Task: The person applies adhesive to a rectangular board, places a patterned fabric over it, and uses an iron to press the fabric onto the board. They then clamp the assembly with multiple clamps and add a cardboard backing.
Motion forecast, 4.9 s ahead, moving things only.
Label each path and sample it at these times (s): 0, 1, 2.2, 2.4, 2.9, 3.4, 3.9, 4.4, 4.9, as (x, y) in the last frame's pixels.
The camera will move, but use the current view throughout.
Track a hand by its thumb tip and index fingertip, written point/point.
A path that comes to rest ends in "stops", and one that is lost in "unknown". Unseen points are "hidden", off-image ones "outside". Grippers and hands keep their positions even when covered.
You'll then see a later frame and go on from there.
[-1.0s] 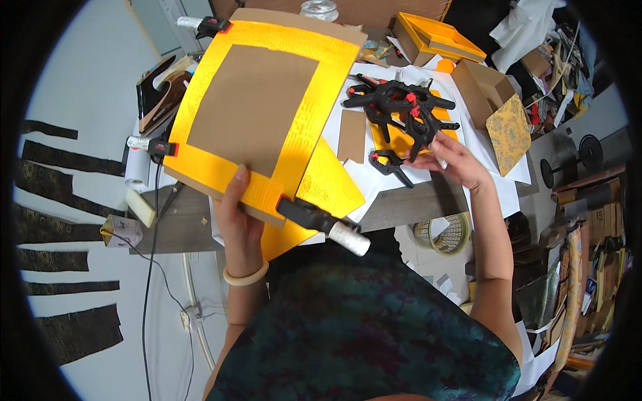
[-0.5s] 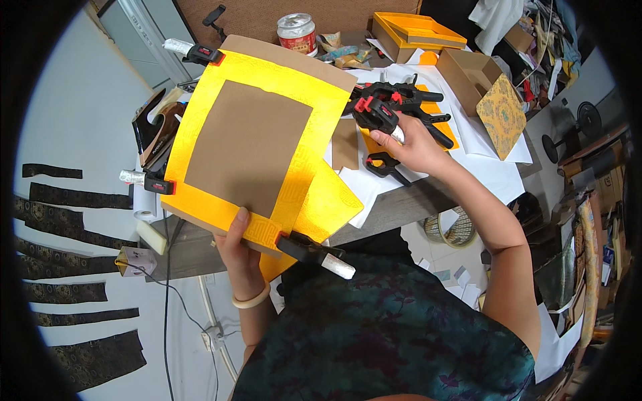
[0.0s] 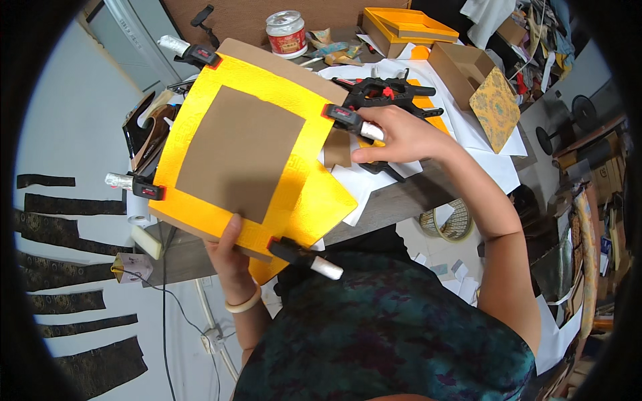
cardboard board with yellow fabric border: (244, 153) (218, 188) (227, 205) (232, 203) (240, 204) (242, 200) (224, 202) (236, 199) (241, 201)
black spring clamp with white-wrapped handle: (351, 122) (319, 215) (332, 272) (344, 262) (353, 258) (353, 247) (331, 225) (341, 232) (340, 230)
large black spring clamp with white-wrapped handle: (383, 92) hidden (383, 132) (381, 129) (347, 116) (322, 117) (288, 99) (310, 115) (395, 72)
left hand: (233, 219)/(221, 198) (182, 248)/(181, 215) (180, 261)/(187, 230) (185, 260)/(188, 226) (187, 260)/(190, 225) (193, 257)/(195, 224) (188, 261)/(182, 232) (194, 254)/(188, 224) (199, 256)/(196, 227)
right hand: (356, 141)/(355, 121) (353, 141)/(371, 129) (417, 141)/(402, 109) (412, 142)/(397, 121) (373, 126)/(357, 110) (348, 121)/(336, 96) (375, 118)/(382, 115) (344, 123)/(328, 108) (396, 80)/(405, 65)

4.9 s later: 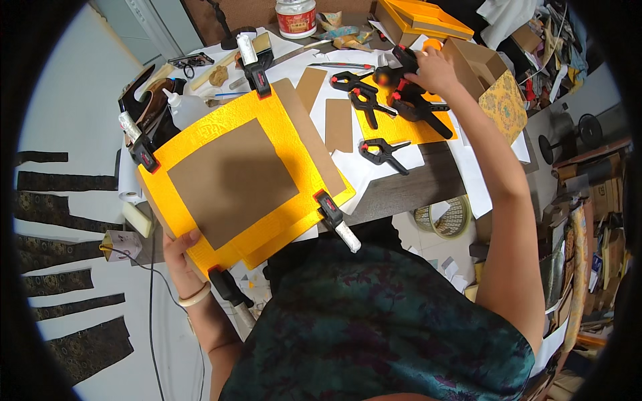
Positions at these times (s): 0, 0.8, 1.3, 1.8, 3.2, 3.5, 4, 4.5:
cardboard board with yellow fabric border: (236, 180) (234, 181) (240, 181) (218, 181) (193, 119) (197, 79) (232, 131) (216, 124)
black spring clamp with white-wrapped handle: (336, 218) (340, 234) (345, 229) (330, 218) (317, 45) (295, 29) (246, 0) (190, 9)
small black spring clamp with red tips: (369, 105) (339, 90) (310, 104) (284, 83) (194, 9) outside (145, 58) (101, 124)
small black spring clamp with red tips: (350, 82) hidden hidden (353, 81) (258, 8) (228, 11) (166, 29) (124, 59)
left hand: (189, 236)/(187, 205) (185, 240)/(184, 204) (191, 235)/(193, 201) (176, 243)/(174, 210) (175, 197)/(183, 166) (210, 175)/(225, 132) (222, 214)/(204, 176) (197, 178)/(196, 153)
right hand: (405, 71)/(416, 57) (353, 99)/(354, 86) (336, 118)/(327, 100) (366, 94)/(362, 72) (407, 123)/(366, 127) (291, 215)/(279, 162) (328, 147)/(309, 133) (380, 87)/(382, 82)

